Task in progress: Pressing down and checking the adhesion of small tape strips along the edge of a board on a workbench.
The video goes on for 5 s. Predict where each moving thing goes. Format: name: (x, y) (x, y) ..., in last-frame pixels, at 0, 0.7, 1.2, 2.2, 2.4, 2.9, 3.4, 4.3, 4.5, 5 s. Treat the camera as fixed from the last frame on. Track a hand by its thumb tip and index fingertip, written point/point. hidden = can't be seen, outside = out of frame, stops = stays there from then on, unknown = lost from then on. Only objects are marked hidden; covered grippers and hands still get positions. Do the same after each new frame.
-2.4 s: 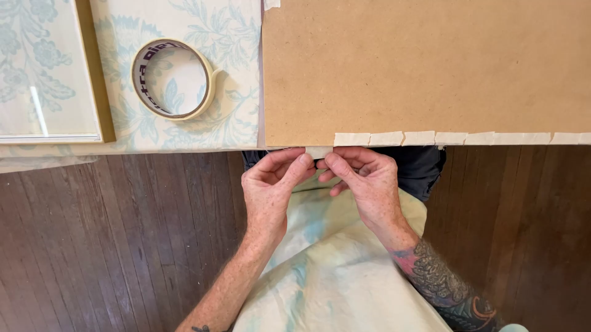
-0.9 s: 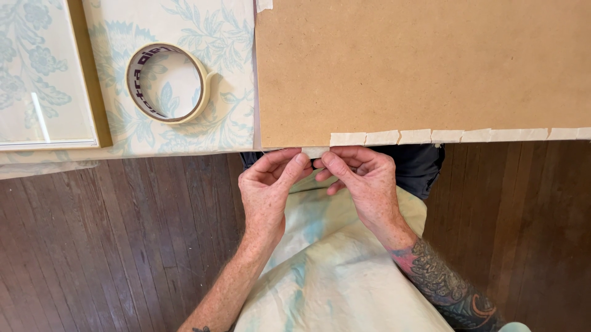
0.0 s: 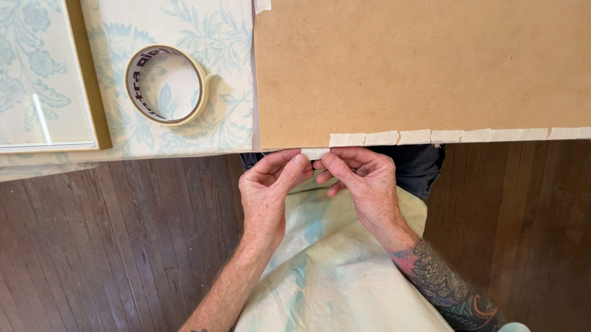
left hand: (304, 158)/(301, 151) (291, 164)/(302, 152) (289, 167)/(307, 153) (310, 147)/(309, 142) (306, 146)/(308, 142) (301, 153)/(307, 155) (303, 155)/(308, 153) (300, 155)/(298, 163) (300, 155)/(304, 162) (298, 156)/(301, 159)
right hand: (326, 158)/(324, 150) (328, 156)/(321, 150) (331, 169)/(322, 154) (321, 145)/(322, 143) (325, 142)/(324, 143) (325, 148)/(325, 154) (323, 147)/(324, 150) (322, 151)/(324, 156) (321, 152)/(323, 153) (316, 152)/(315, 157)

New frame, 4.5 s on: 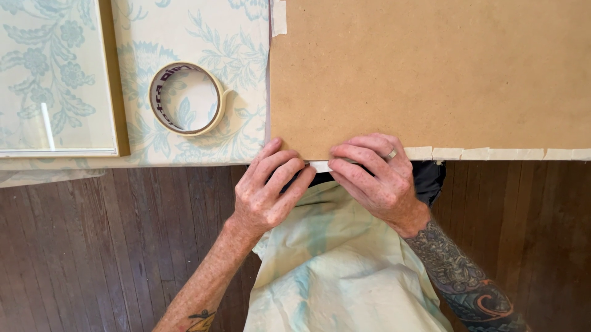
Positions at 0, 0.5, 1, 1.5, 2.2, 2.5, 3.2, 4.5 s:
left hand: (309, 165)/(312, 172) (307, 166)/(309, 169) (306, 161)/(307, 156) (273, 165)/(282, 164) (307, 158)/(307, 156) (307, 156)/(308, 152) (316, 156)/(314, 154) (317, 164)/(319, 169)

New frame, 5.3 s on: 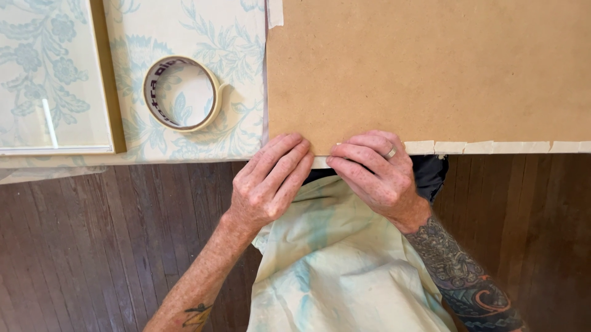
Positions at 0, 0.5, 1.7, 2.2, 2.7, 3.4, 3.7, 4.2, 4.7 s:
left hand: (304, 164)/(314, 157) (313, 170)/(316, 168) (314, 165)/(313, 165) (313, 161)/(312, 159) (308, 155)/(307, 145) (307, 149)/(318, 134) (304, 159)/(314, 142) (304, 153)/(317, 152) (308, 162)/(313, 155)
right hand: (332, 155)/(331, 163) (331, 159)/(333, 165) (332, 159)/(332, 165) (331, 154)/(332, 160) (322, 157)/(338, 160) (319, 161)/(334, 149) (323, 163)/(329, 144) (321, 156)/(335, 150) (334, 148)/(334, 148)

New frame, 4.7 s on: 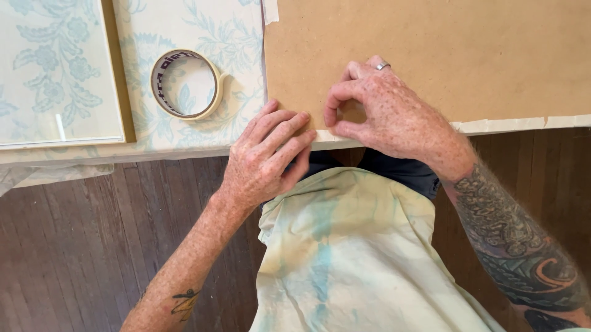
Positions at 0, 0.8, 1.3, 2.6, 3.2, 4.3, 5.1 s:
roll of masking tape: (187, 85) (187, 85) (187, 85) (215, 83) (215, 87) (208, 89) (190, 60)
small strip of masking tape: hidden hidden hidden (262, 77) (264, 77) (249, 75) (291, 154)
left hand: (307, 140)/(311, 133) (298, 157)/(290, 133) (312, 155)/(302, 131) (245, 89)/(245, 68) (242, 83)/(243, 83) (232, 73)/(232, 80) (239, 68)/(212, 19)
right hand: (332, 127)/(332, 127) (334, 142)/(327, 130) (332, 154)/(332, 130) (275, 78)/(259, 51) (246, 83)/(249, 73) (234, 79)/(242, 64) (318, 205)/(304, 203)

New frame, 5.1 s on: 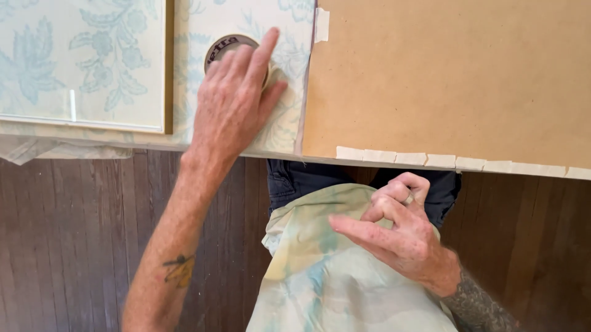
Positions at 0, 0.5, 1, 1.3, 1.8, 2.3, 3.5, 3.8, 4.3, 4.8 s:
small strip of masking tape: (323, 165) (336, 205) (330, 193) (322, 176) (325, 162) stops
left hand: (282, 79)/(269, 32) (331, 214)/(333, 206) (327, 199)/(327, 200) (315, 180)/(315, 177) (315, 167)/(311, 160) (312, 167)/(308, 160) (311, 166)/(308, 159) (311, 167)/(307, 159) (311, 166)/(308, 160) (303, 159)/(309, 159)
right hand: (345, 222)/(332, 218) (363, 215)/(357, 218) (347, 198)/(339, 193) (334, 181)/(331, 180) (338, 167)/(333, 167) (337, 166)/(330, 165) (339, 165)/(331, 164) stops

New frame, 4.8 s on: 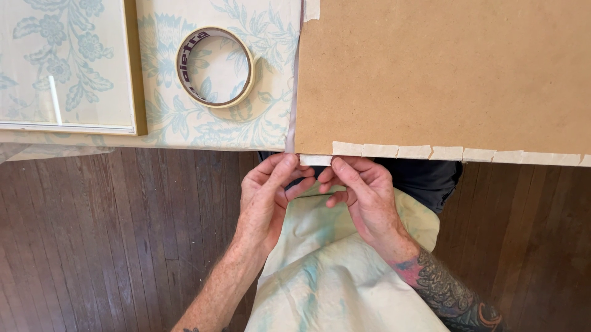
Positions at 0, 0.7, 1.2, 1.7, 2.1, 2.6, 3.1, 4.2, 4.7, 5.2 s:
small strip of masking tape: (316, 160) (316, 161) (318, 151) stops
large brown backing board: (444, 77) (444, 77) (447, 74) (453, 66) (456, 50) stops
left hand: (293, 158)/(300, 157) (300, 147)/(307, 158) (305, 172)/(301, 145) (318, 164)/(305, 130) (324, 172)/(316, 134) (316, 157)/(316, 136) (307, 160)/(317, 140) (311, 151)/(308, 147) (306, 157)/(312, 150) (306, 156)/(309, 151)
right hand: (336, 162)/(327, 162) (333, 155)/(327, 164) (377, 175)/(391, 129) (381, 161)/(393, 113) (336, 162)/(336, 129) (337, 158)/(333, 130) (335, 166)/(330, 139) (330, 152)/(329, 146) (333, 154)/(331, 152) (327, 157)/(330, 154)

